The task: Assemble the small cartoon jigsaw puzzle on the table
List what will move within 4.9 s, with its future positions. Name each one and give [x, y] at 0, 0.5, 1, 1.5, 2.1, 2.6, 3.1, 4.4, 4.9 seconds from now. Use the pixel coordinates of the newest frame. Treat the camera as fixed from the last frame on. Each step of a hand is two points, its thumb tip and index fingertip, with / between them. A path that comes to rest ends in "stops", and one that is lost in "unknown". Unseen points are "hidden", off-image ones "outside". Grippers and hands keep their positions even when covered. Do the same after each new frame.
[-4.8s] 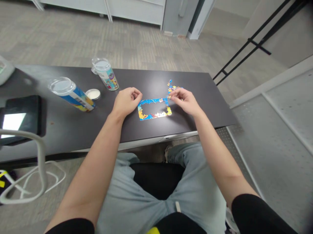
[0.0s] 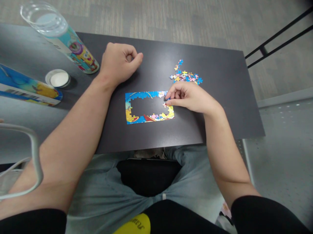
yellow and white puzzle piece: hidden hidden hidden [183, 75] [181, 71] [163, 94] [165, 104] [165, 109] [164, 108]
left hand: [139, 57]/[135, 66] [141, 58]/[134, 67] [138, 57]/[133, 67] [138, 58]/[133, 68] [141, 60]/[137, 68] [143, 57]/[143, 64] [143, 56]/[141, 61] stops

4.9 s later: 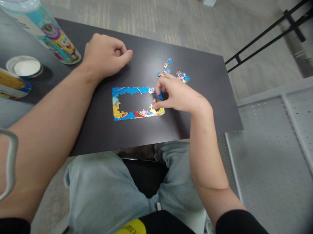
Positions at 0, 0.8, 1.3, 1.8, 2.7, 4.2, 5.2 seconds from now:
yellow cartoon face puzzle piece: hidden [182, 83] [183, 82] [183, 84] [156, 105] [157, 108] [157, 108]
left hand: [131, 55]/[128, 60] [127, 54]/[124, 61] [127, 54]/[125, 60] [128, 54]/[124, 61] [132, 53]/[131, 60] [129, 54]/[125, 62] [126, 55]/[122, 64]
right hand: [153, 108]/[157, 96] [181, 84]/[183, 82] [184, 84]/[185, 81] [181, 87]/[184, 81] [153, 111]/[158, 106] [184, 68]/[183, 68] [167, 81]/[166, 79]

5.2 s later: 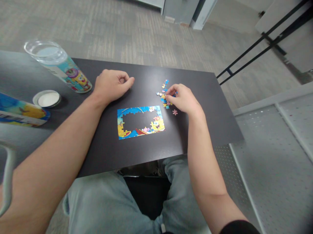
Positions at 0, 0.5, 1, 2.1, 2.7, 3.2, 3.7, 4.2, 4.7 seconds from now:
pink and yellow puzzle piece: hidden hidden hidden [171, 96] [154, 115] [152, 123] [152, 123] [152, 122] [156, 116]
left hand: [130, 80]/[127, 87] [131, 81]/[126, 87] [130, 80]/[125, 87] [129, 79]/[126, 87] [132, 79]/[129, 84] [132, 80]/[130, 87] [131, 80]/[133, 86] [132, 80]/[131, 86] [132, 81]/[129, 87]
right hand: [166, 98]/[165, 97] [160, 96]/[159, 96] [173, 96]/[172, 92] [172, 100]/[172, 96] [149, 119]/[152, 113] [150, 129]/[150, 126] [151, 126]/[150, 127] [150, 128]/[152, 126] [152, 123]/[153, 119]

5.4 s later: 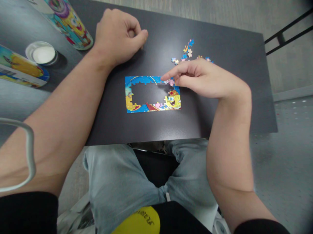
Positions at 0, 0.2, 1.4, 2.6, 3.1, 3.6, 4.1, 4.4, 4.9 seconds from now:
pink and yellow puzzle piece: [171, 83] [173, 82] [165, 90] stops
pink and dark red puzzle piece: hidden hidden hidden hidden hidden [188, 55] [187, 52] [192, 54] [186, 65]
right hand: [166, 86]/[164, 86] [167, 87]/[169, 85] [160, 99]/[166, 91] [165, 95]/[167, 87] [200, 57]/[196, 53] [189, 58]/[188, 50] [190, 55]/[190, 54] [196, 61]/[193, 58] [184, 68]/[188, 66]

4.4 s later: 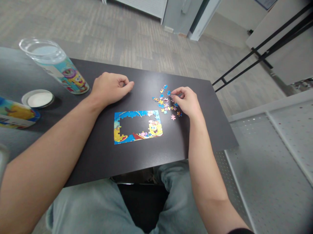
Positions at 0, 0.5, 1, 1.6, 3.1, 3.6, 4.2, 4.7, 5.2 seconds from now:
pink and dark red puzzle piece: [169, 94] [165, 101] [157, 107] [150, 118] stops
right hand: [172, 98]/[170, 96] [164, 103]/[167, 101] [157, 109]/[158, 105] [150, 120]/[152, 118] [149, 112]/[152, 105] [156, 102]/[155, 98] [167, 92]/[166, 87] [173, 100]/[170, 96] [182, 110]/[183, 109]

